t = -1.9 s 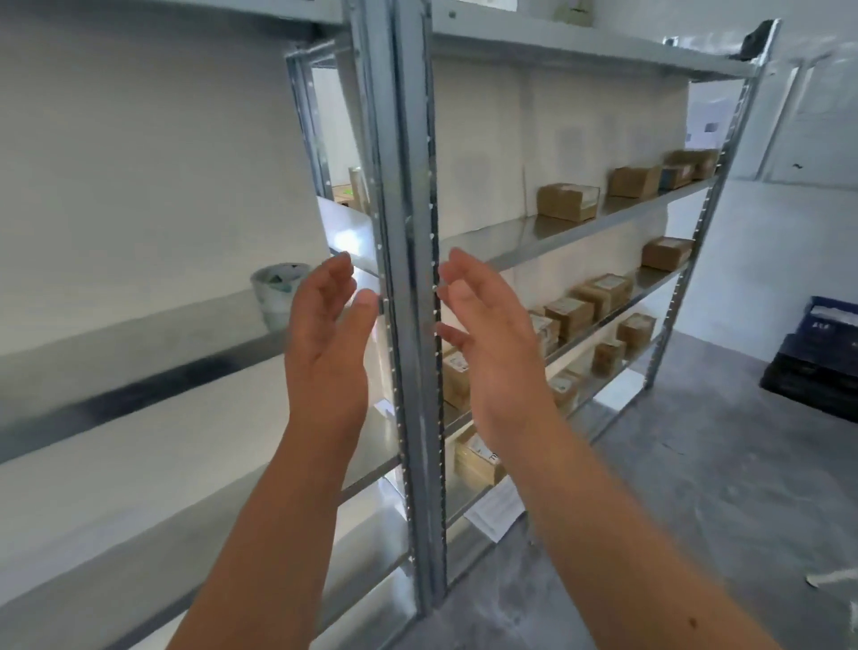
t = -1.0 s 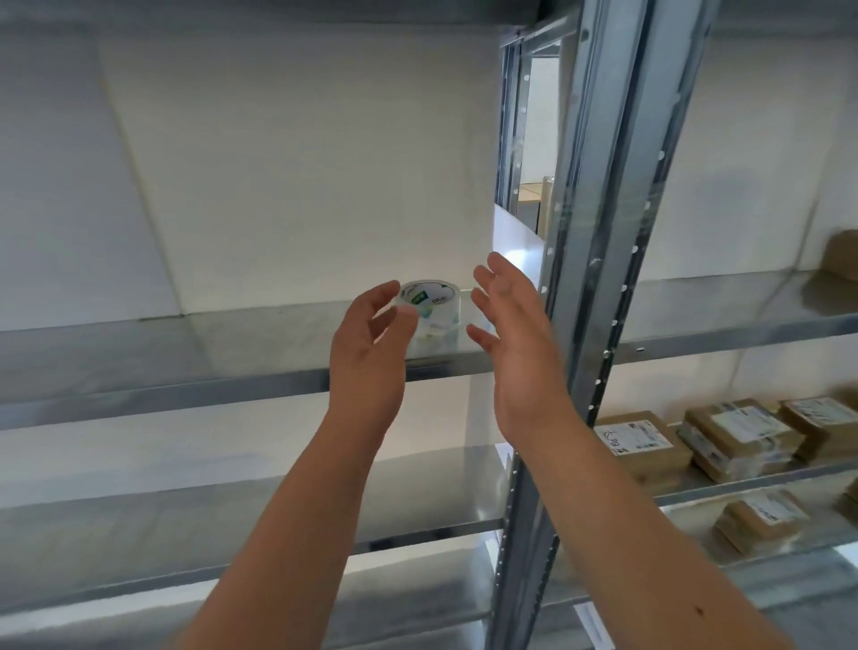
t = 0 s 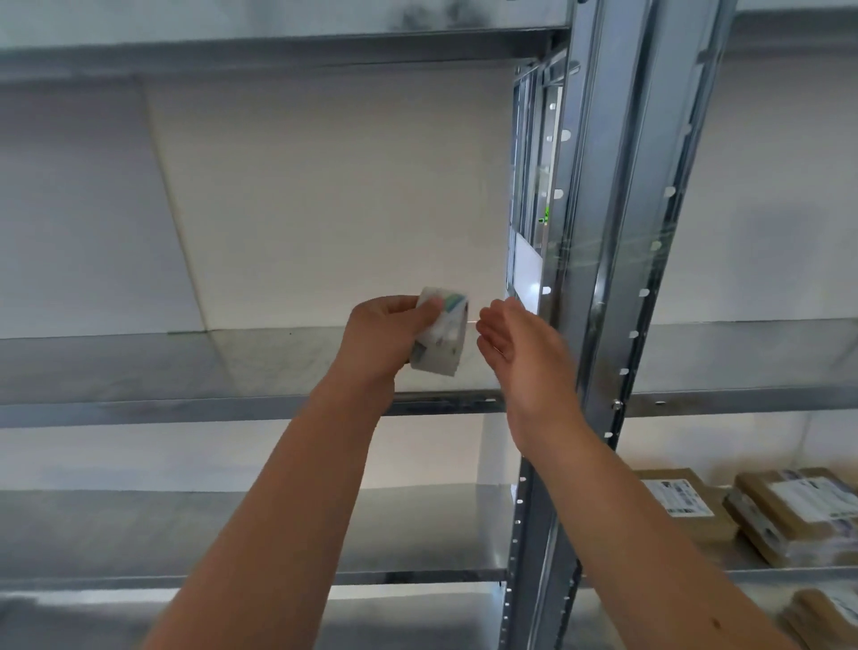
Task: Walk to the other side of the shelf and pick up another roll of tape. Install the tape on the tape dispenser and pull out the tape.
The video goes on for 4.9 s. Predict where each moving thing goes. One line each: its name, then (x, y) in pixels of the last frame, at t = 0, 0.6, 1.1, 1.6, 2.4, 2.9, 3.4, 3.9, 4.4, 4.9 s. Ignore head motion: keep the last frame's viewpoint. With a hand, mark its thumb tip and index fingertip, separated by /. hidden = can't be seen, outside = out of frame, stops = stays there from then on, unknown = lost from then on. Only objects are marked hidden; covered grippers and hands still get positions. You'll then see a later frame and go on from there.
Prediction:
clear packing tape roll with printed core: (440, 331) (367, 385) (111, 492) outside hidden outside outside outside outside outside
left hand: (437, 301)/(440, 310) (258, 326)/(343, 358) outside/(78, 473) outside unknown
right hand: (504, 306)/(478, 328) (442, 304)/(352, 354) (155, 383)/(57, 477) outside unknown

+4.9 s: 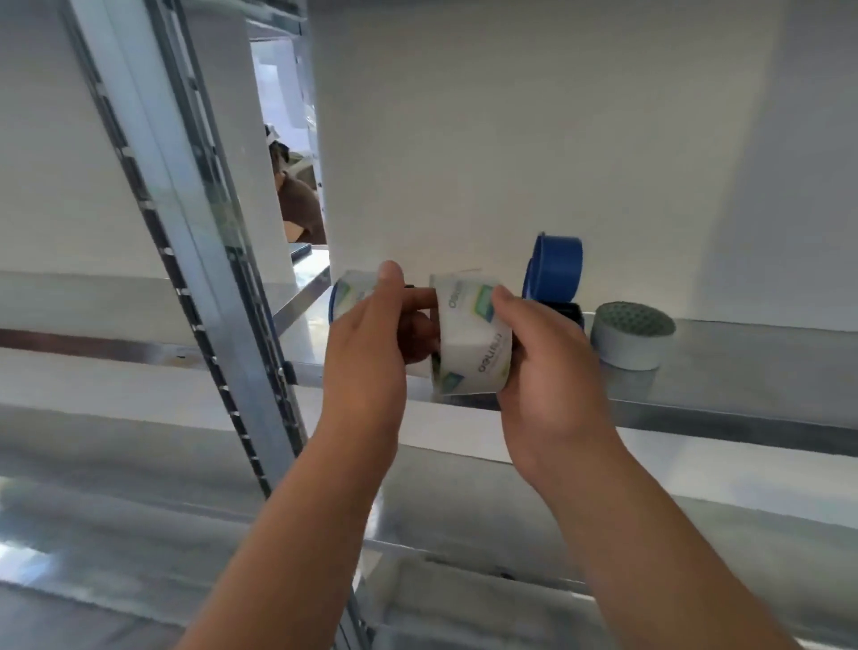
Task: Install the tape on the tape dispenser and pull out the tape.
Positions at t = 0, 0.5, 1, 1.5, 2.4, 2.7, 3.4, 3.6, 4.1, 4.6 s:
clear packing tape roll with printed core: (472, 335) (616, 314) (621, 272) (570, 270) (573, 263) (573, 265) (563, 276) (559, 280) (562, 298) (564, 323)
blue tape dispenser: (554, 284) (554, 284) (559, 311) (553, 321) (554, 236) (556, 206) (533, 206) (536, 204) (555, 224) (569, 250)
left hand: (386, 267)/(446, 300) (518, 257)/(529, 271) (550, 218)/(541, 256) (543, 232)/(560, 253) (561, 213)/(563, 261) (572, 249)/(564, 280) (571, 279)/(595, 263) (556, 248)/(565, 307) (571, 300)/(580, 321) (584, 323)/(598, 323)
right hand: (489, 297)/(464, 303) (666, 285)/(640, 292) (658, 235)/(635, 253) (592, 237)/(572, 246) (556, 306)/(587, 270) (593, 278)/(588, 246) (579, 316)/(584, 280) (580, 298)/(584, 284) (592, 239)/(582, 237) (621, 178)/(610, 180)

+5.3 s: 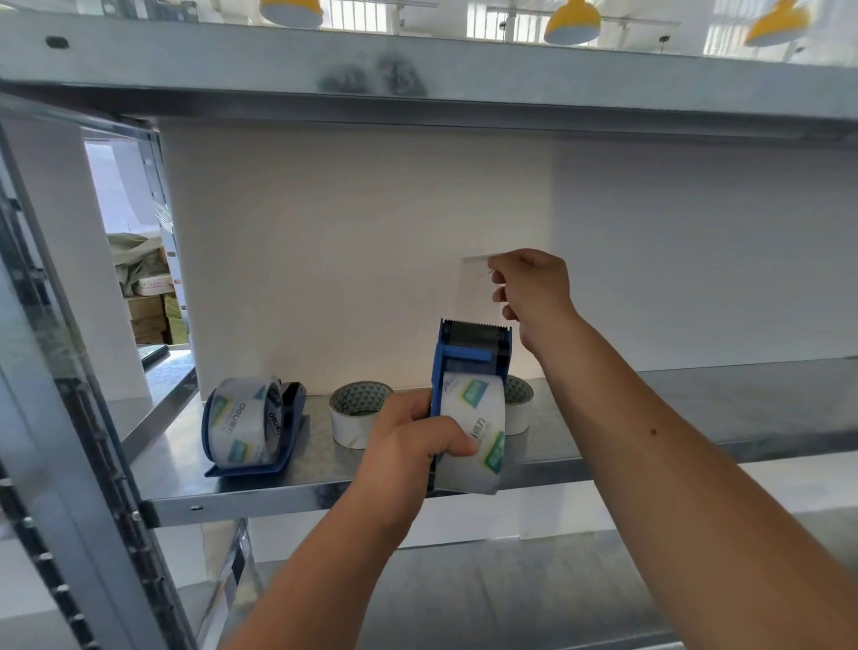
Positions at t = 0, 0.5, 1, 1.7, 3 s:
clear packing tape roll with printed core: (471, 432) (441, 355) (421, 338) (443, 380) (454, 402)
blue tape dispenser: (469, 365) (451, 322) (438, 384) (448, 411) (448, 429)
left hand: (479, 454)/(488, 415) (435, 361)/(470, 325) (389, 285)/(422, 332) (428, 332)/(421, 383) (463, 392)/(428, 397)
right hand: (495, 267)/(490, 271) (470, 321)/(472, 322) (455, 392)/(447, 379) (454, 399)/(437, 396) (470, 454)/(467, 436)

